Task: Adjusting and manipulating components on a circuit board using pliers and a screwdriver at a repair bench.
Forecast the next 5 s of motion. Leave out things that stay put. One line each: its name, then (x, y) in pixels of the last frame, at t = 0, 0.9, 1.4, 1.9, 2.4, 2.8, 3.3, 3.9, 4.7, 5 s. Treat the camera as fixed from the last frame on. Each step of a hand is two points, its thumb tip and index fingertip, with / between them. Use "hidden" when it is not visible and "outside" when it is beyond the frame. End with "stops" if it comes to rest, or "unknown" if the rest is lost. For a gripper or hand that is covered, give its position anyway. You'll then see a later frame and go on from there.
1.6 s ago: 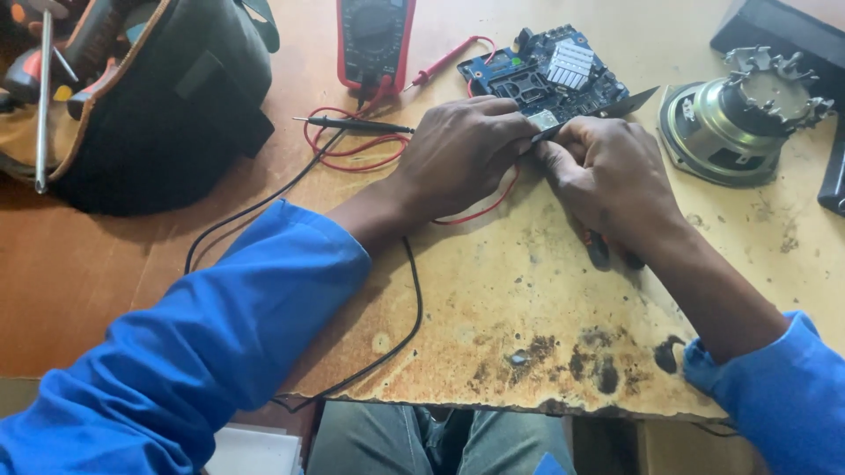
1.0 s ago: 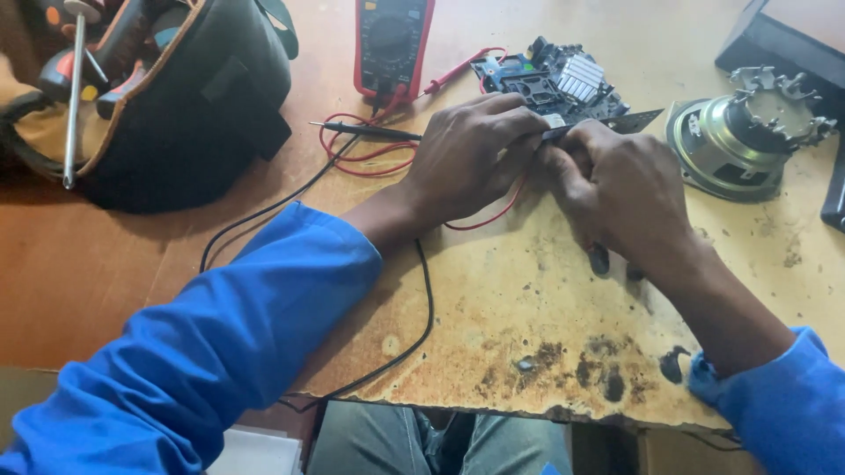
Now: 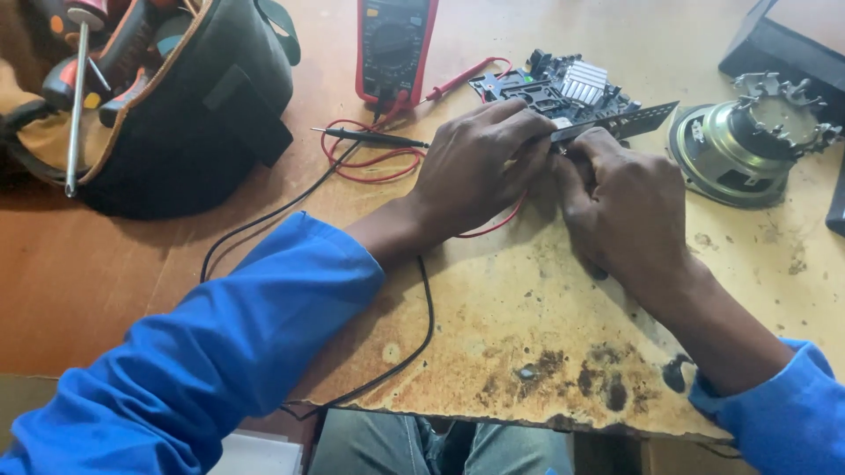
orange-handled pliers: (595, 269) (595, 269) (595, 269) (595, 269) (595, 269) (595, 269) (595, 269) (595, 269) (671, 196) (606, 196)
left hand: (549, 144)/(547, 135) (546, 138)/(546, 132) (546, 139)/(546, 132) (546, 137)/(546, 134) (548, 139)/(546, 136) (543, 141)/(544, 138) (541, 152)/(540, 154) (516, 174)/(539, 150) (545, 155)/(540, 150) (514, 121)/(515, 121)
right hand: (551, 156)/(568, 160) (558, 155)/(566, 163) (555, 155)/(562, 158) (548, 159)/(568, 153) (558, 162)/(570, 155) (613, 124)/(620, 128) (782, 85)/(787, 102) (650, 166)/(681, 185) (644, 193)/(663, 229) (597, 230)/(593, 244)

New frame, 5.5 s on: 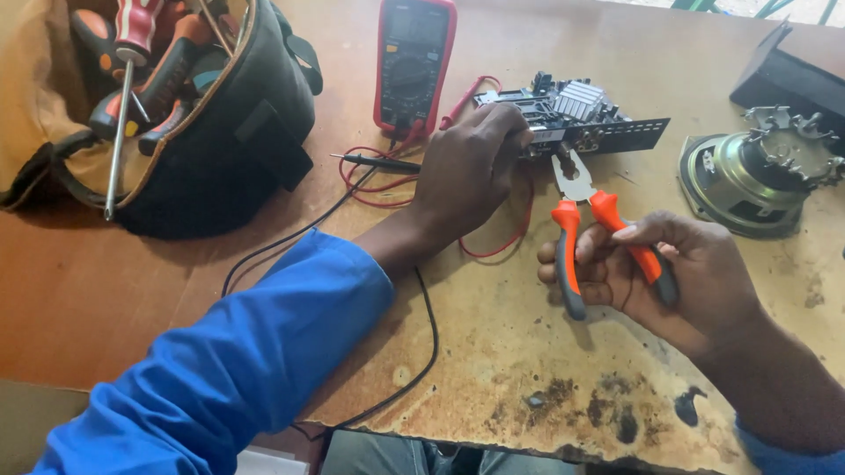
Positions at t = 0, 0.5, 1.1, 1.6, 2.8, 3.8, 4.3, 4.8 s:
orange-handled pliers: (591, 222) (597, 215) (603, 209) (613, 208) (612, 216) (613, 212) (596, 225) (592, 212)
left hand: (522, 133)/(517, 142) (520, 134)/(520, 145) (518, 137)/(520, 146) (522, 144)/(526, 146) (523, 158)/(528, 156) (516, 152)/(524, 154) (524, 156)/(524, 161) (527, 151)/(527, 154)
right hand: (631, 236)/(588, 257) (643, 217)/(601, 236) (653, 211)/(572, 205) (662, 207)/(582, 198) (659, 215)/(627, 234) (668, 212)/(630, 233) (622, 235)/(572, 240) (577, 272)/(593, 237)

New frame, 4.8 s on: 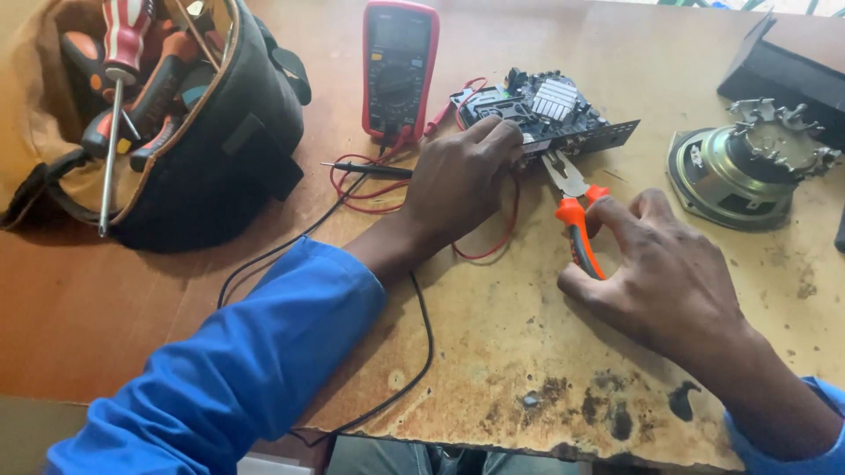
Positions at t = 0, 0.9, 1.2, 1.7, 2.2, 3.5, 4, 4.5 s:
circuit board with heatsink and black panel: (544, 113) (568, 128) (592, 148) (584, 148) (575, 148) (551, 131) stops
orange-handled pliers: (578, 208) (579, 224) (508, 269) (530, 265) stops
left hand: (511, 151)/(510, 154) (519, 152)/(522, 153) (538, 165)/(531, 169) (512, 164)/(511, 166) (549, 187)/(516, 125) (533, 168)/(525, 167) (544, 172)/(541, 173) (548, 170)/(545, 166)
right hand: (564, 269)/(579, 234) (573, 275)/(589, 259) (526, 324)/(494, 252) (569, 297)/(557, 280) (601, 194)/(593, 166) (558, 183)/(565, 193) (571, 168)/(562, 190) (565, 190)/(574, 183)

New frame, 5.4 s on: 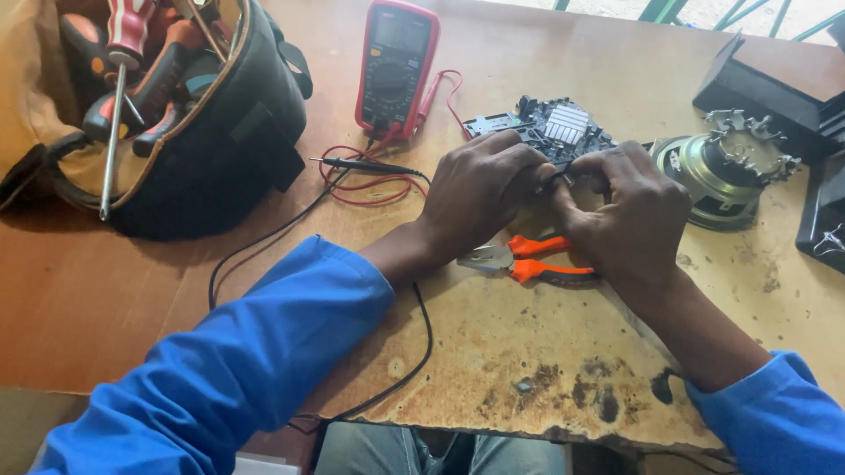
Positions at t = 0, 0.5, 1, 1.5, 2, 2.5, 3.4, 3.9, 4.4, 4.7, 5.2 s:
left hand: (546, 167)/(546, 163) (547, 168)/(533, 173) (542, 179)/(521, 186) stops
right hand: (556, 180)/(574, 171) (554, 190)/(564, 175) (557, 204)/(559, 184) (550, 217)/(552, 193) (559, 209)/(553, 191) (544, 222)/(540, 203) (544, 221)/(542, 197) (544, 222)/(546, 199) (555, 213)/(557, 183) (550, 217)/(550, 192) (553, 212)/(552, 193)

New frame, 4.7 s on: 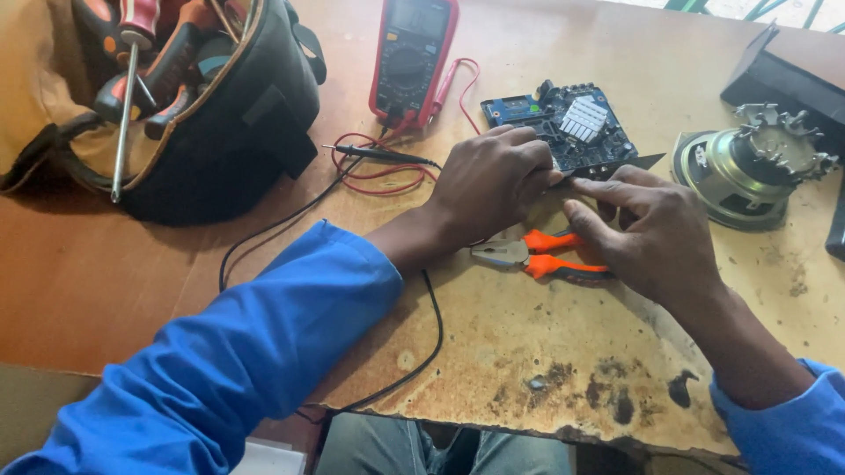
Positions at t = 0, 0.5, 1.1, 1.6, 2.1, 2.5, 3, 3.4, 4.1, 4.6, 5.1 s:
right hand: (568, 211)/(568, 186) (571, 206)/(571, 187) (569, 207)/(570, 183) (562, 213)/(568, 202) (563, 193)/(575, 185) (565, 189)/(576, 191) (565, 190)/(578, 194) (561, 194)/(575, 198) (566, 213)/(567, 207) (604, 198)/(607, 190) (770, 134)/(783, 132)

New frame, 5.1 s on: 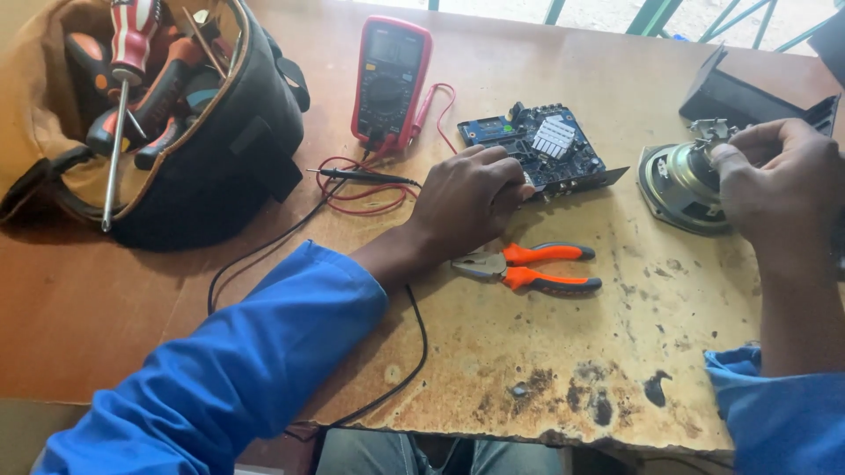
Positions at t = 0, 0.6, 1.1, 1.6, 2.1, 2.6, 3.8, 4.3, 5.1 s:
orange-handled pliers: (526, 268) (526, 268) (526, 268) (526, 268) (526, 268) (526, 268) (496, 243) (470, 205) hidden
left hand: (530, 188)/(510, 193) (525, 190)/(510, 194) (525, 190)/(511, 193) (529, 179)/(513, 177) (488, 151)/(475, 136) (513, 185)/(509, 162) (466, 137)/(488, 129) (430, 46)/(446, 58) outside
right hand: (721, 147)/(732, 145) (744, 142)/(751, 144) (725, 133)/(733, 132) (585, 190)/(575, 172) (581, 190)/(577, 176) (547, 225)/(562, 199) (498, 247)/(501, 226) (468, 180)/(471, 204) outside/(228, 44)

